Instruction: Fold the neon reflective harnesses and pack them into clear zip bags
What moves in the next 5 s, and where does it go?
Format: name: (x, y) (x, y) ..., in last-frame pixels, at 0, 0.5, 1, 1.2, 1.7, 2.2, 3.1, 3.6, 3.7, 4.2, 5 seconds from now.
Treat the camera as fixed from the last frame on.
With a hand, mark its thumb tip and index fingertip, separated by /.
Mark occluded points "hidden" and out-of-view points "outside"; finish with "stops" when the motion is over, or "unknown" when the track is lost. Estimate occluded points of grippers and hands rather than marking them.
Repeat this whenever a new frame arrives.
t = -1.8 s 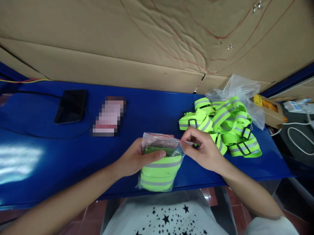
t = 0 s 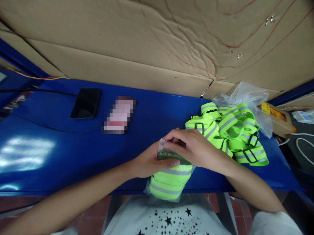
clear zip bag with folded neon harness: (169, 174) (170, 176) (170, 178) (174, 168) (166, 107) (174, 108) (166, 100) stops
neon reflective harness with black buckle: (201, 127) (201, 127) (201, 127) (201, 127) (201, 127) (204, 132) (180, 140) (184, 152) (183, 150) (173, 158) (174, 165)
left hand: (182, 163)/(184, 154) (183, 164)/(185, 145) (183, 163)/(183, 153) (179, 170)/(183, 142) (164, 115)/(160, 99) (170, 120)/(179, 95) (161, 142)/(177, 128) (172, 157)/(176, 148) (175, 165)/(179, 147) (163, 141)/(170, 128) (169, 144)/(173, 128)
right hand: (165, 146)/(164, 146) (165, 144)/(165, 144) (161, 145)/(164, 146) (167, 137)/(168, 139) (266, 104)/(258, 104) (205, 138)/(208, 120) (177, 157)/(174, 141) (189, 138)/(184, 131) (190, 136)/(185, 129) (186, 196)/(182, 198) (182, 143)/(177, 129)

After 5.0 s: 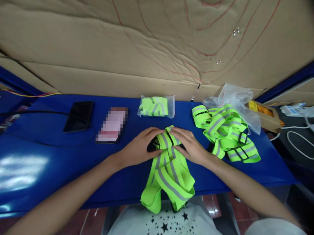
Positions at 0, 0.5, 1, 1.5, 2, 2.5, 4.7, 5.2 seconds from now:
neon reflective harness with black buckle: (168, 170) (173, 174) (171, 174) (171, 178) (171, 179) (172, 180) hidden hidden
left hand: (162, 149)/(165, 133) (161, 136)/(161, 129) (160, 151)/(166, 140) (159, 135)/(156, 140) (166, 151)/(169, 140) (165, 151)/(169, 145) unknown
right hand: (174, 147)/(169, 133) (185, 131)/(184, 121) (177, 158)/(173, 140) (181, 139)/(180, 128) (174, 155)/(174, 132) (170, 156)/(171, 139) unknown

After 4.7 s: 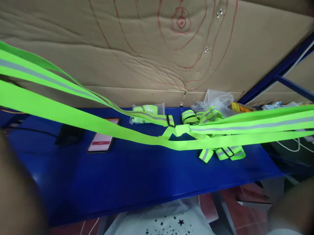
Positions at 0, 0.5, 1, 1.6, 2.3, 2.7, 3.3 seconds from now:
neon reflective harness with black buckle: hidden hidden (171, 134) (170, 135) (168, 135) (168, 128) (166, 123)

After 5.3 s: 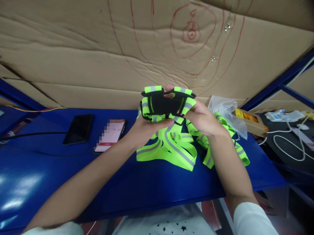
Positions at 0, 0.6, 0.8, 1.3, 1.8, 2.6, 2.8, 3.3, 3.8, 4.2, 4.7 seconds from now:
neon reflective harness with black buckle: (168, 127) (171, 133) (165, 129) (158, 126) (164, 131) (166, 134) (172, 128) (165, 129) (166, 131) (168, 121) (162, 130)
left hand: (177, 120)/(174, 110) (180, 126)/(184, 120) (168, 119)/(170, 113) (161, 115)/(161, 89) (171, 123)/(171, 109) (178, 127)/(178, 116) (172, 128)/(183, 125) (166, 121)/(170, 112) (165, 132)/(166, 107) (169, 131)/(177, 118) unknown
right hand: (174, 114)/(166, 96) (183, 116)/(171, 102) (178, 121)/(162, 111) (170, 123)/(156, 101) (174, 111)/(165, 89) (164, 117)/(162, 102) (176, 108)/(173, 94) (168, 133)/(162, 118) (165, 128)/(157, 100) (170, 117)/(169, 106) (173, 127)/(155, 118)

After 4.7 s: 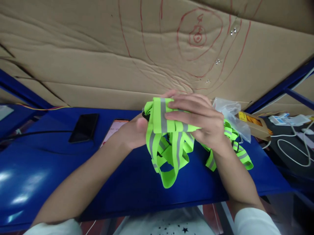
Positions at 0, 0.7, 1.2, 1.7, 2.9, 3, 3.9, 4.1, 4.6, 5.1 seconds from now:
neon reflective harness with black buckle: (168, 131) (164, 124) (163, 126) (170, 123) (169, 116) (169, 117) (177, 128) (173, 127) (175, 130) (174, 123)
right hand: (179, 128)/(162, 119) (166, 111)/(166, 95) (155, 128)/(154, 109) (166, 119)/(167, 110) (165, 116)/(171, 103) (166, 117)/(171, 102) (171, 121)/(166, 104) (173, 124)/(163, 108) (175, 127)/(166, 127) (184, 113)/(181, 86)

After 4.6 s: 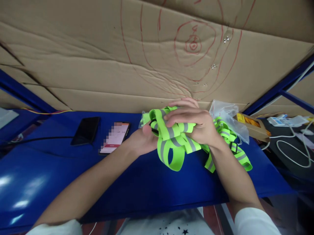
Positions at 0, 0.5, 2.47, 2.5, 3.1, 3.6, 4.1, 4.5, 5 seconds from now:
neon reflective harness with black buckle: (172, 132) (171, 125) (148, 101) (147, 99) (146, 98) (169, 112) (166, 114) (164, 114) (156, 125)
left hand: (158, 127)/(172, 121) (174, 140)/(170, 103) (160, 113)/(146, 87) (158, 111)/(147, 86) (157, 111)/(143, 77) (166, 123)/(177, 103) (168, 121)/(162, 96) (165, 115)/(166, 112) (161, 126)/(160, 121)
right hand: (173, 128)/(164, 129) (181, 116)/(177, 91) (162, 122)/(158, 116) (162, 122)/(158, 117) (169, 117)/(161, 127) (177, 99)/(159, 105) (165, 109)/(164, 108) (166, 112)/(161, 109) (189, 105)/(185, 103)

